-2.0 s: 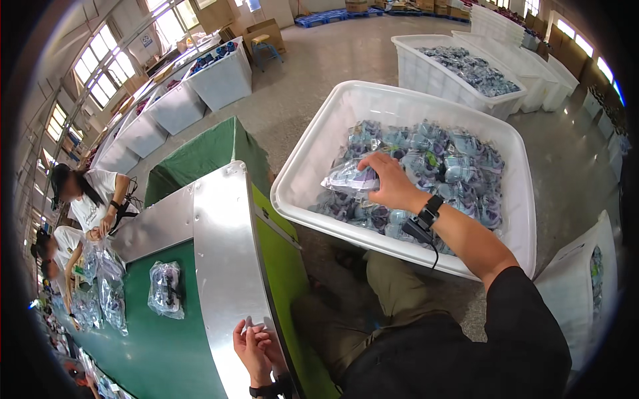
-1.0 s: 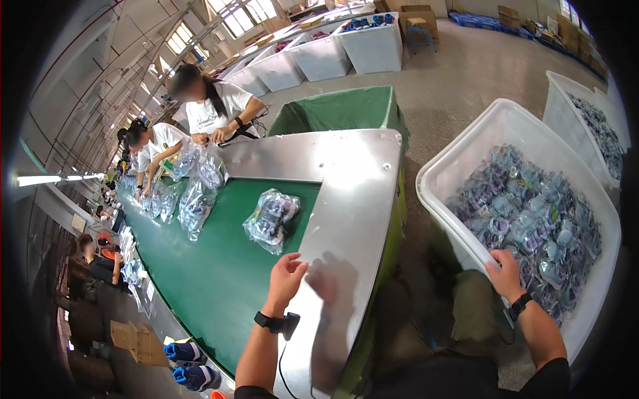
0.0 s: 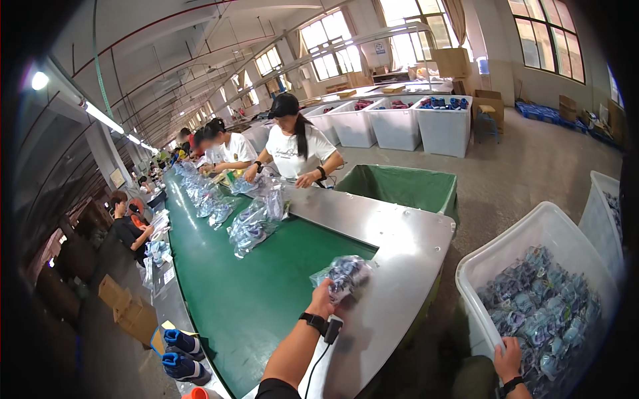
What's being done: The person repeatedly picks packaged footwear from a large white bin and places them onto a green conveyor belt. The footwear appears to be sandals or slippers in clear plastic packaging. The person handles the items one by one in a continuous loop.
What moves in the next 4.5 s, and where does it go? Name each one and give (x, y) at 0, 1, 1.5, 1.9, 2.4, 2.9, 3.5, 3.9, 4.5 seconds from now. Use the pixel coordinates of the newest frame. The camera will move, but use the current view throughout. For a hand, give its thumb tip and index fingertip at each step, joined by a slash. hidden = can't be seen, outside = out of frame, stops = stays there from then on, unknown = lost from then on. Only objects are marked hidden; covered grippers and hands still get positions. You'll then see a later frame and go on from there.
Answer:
bagged pair of blue-purple shoes: (343, 276) (444, 341) (525, 282) (529, 299) stops
left hand: (333, 281)/(337, 282) (417, 353)/(422, 341) (368, 342)/(369, 334) (371, 346)/(373, 339) (378, 349)/(381, 342) (382, 348)/(386, 342) (387, 338)/(392, 336) (392, 311)/(394, 305) (379, 307)/(380, 303)
right hand: (499, 349)/(504, 343) (446, 359)/(444, 348) (537, 297)/(537, 281) (522, 333)/(528, 322) (492, 348)/(501, 336) (493, 348)/(503, 335) (493, 348)/(503, 334) (436, 387)/(436, 383) unknown

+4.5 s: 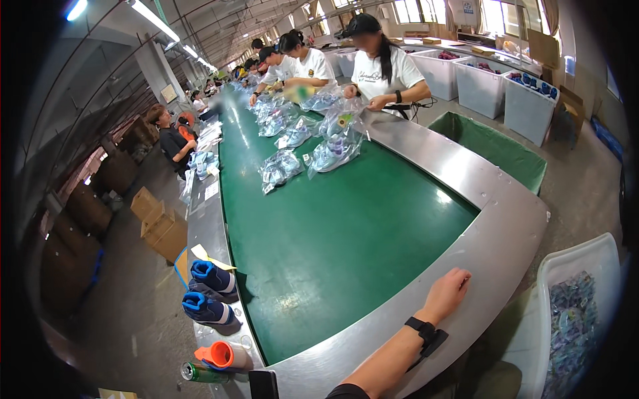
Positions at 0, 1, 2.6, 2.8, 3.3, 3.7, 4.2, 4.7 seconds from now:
left hand: (467, 282)/(468, 276) (465, 291)/(465, 286) (466, 276)/(467, 276) (467, 276)/(467, 277) (462, 285)/(461, 283) (439, 273)/(437, 274) (423, 266)/(421, 269) (436, 273)/(436, 276)

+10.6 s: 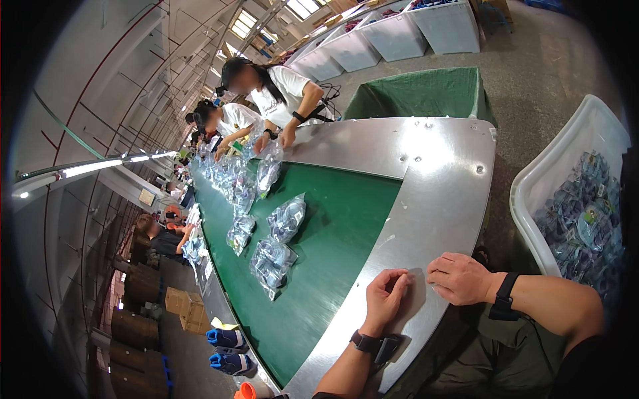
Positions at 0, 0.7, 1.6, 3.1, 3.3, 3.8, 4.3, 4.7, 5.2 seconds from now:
bagged pair of blue-purple shoes: (273, 265) (273, 265) (280, 266) hidden hidden (408, 271) (513, 265) (602, 184) (608, 202)
left hand: (405, 277)/(406, 272) (400, 276)/(404, 271) (276, 283)/(262, 267) (329, 270)/(323, 259) (326, 272)/(322, 262) (365, 274)/(389, 264) (477, 271)/(482, 252) (416, 293)/(419, 277) (331, 277)/(332, 268)
right hand: (439, 288)/(433, 284) (438, 287)/(432, 283) (438, 283)/(433, 280) (419, 283)/(416, 275) (421, 283)/(416, 273) (449, 289)/(442, 267) (520, 282)/(519, 261) (612, 200)/(608, 174) (604, 235)/(608, 219)

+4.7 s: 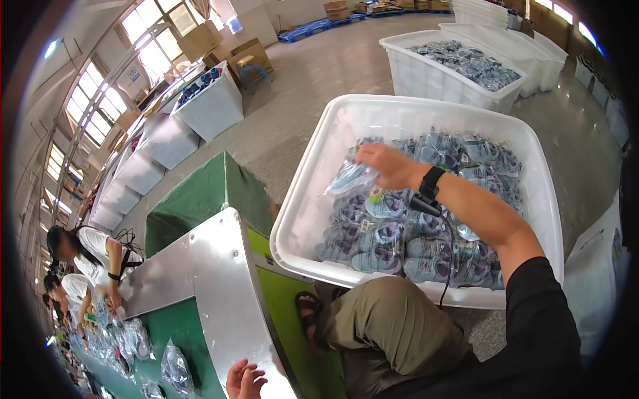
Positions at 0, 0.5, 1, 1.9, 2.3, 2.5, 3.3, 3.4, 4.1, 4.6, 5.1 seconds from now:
bagged pair of blue-purple shoes: (354, 176) (388, 169) stops
bagged pair of blue-purple shoes: (177, 369) (177, 369) (187, 366) (201, 356) (225, 339) (269, 315) (403, 136) (401, 142) hidden hidden hidden
bagged pair of blue-purple shoes: (153, 390) (153, 390) (153, 390) (153, 390) (153, 390) (153, 390) (153, 390) (153, 390) (153, 390) outside outside
left hand: (247, 371)/(244, 359) (204, 392)/(201, 386) (182, 380)/(173, 382) (185, 368)/(192, 364) (205, 362)/(217, 349) (238, 351)/(252, 335) (245, 381)/(233, 366) (240, 389)/(228, 375) outside outside outside
right hand: (377, 174)/(357, 162) (403, 194)/(398, 181) (395, 240)/(378, 227) (386, 277)/(365, 263) (288, 365)/(258, 353) (269, 368)/(247, 357) (420, 150)/(415, 121) (411, 163)/(409, 138) (328, 391)/(303, 381) (327, 366)/(312, 353) (340, 354)/(320, 344)

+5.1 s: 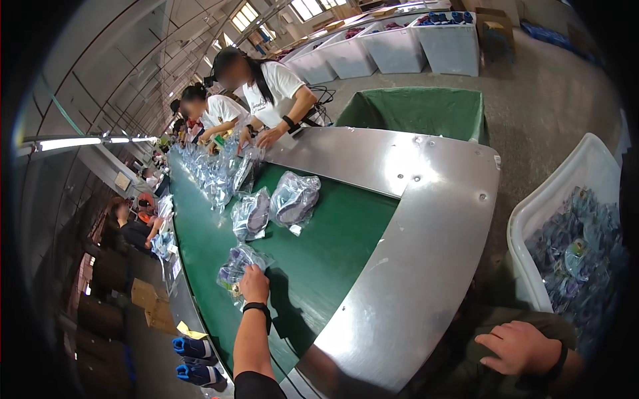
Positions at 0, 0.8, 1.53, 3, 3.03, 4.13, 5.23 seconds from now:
bagged pair of blue-purple shoes: (243, 269) (312, 288) (309, 277) (589, 197) stops
bagged pair of blue-purple shoes: (295, 199) (295, 199) (295, 199) (295, 199) (295, 199) (329, 207) (345, 259)
left hand: (259, 275)/(256, 272) (279, 323)/(281, 316) (312, 289)/(299, 293) (372, 365)/(382, 355) (369, 363)/(377, 353) (336, 242)/(319, 222) (317, 254)/(318, 244)
right hand: (483, 365)/(481, 343) (481, 371)/(485, 355) (483, 363)/(490, 350) (599, 243)/(607, 223) (595, 251)/(600, 235) (490, 363)/(491, 345) (494, 360)/(497, 343)

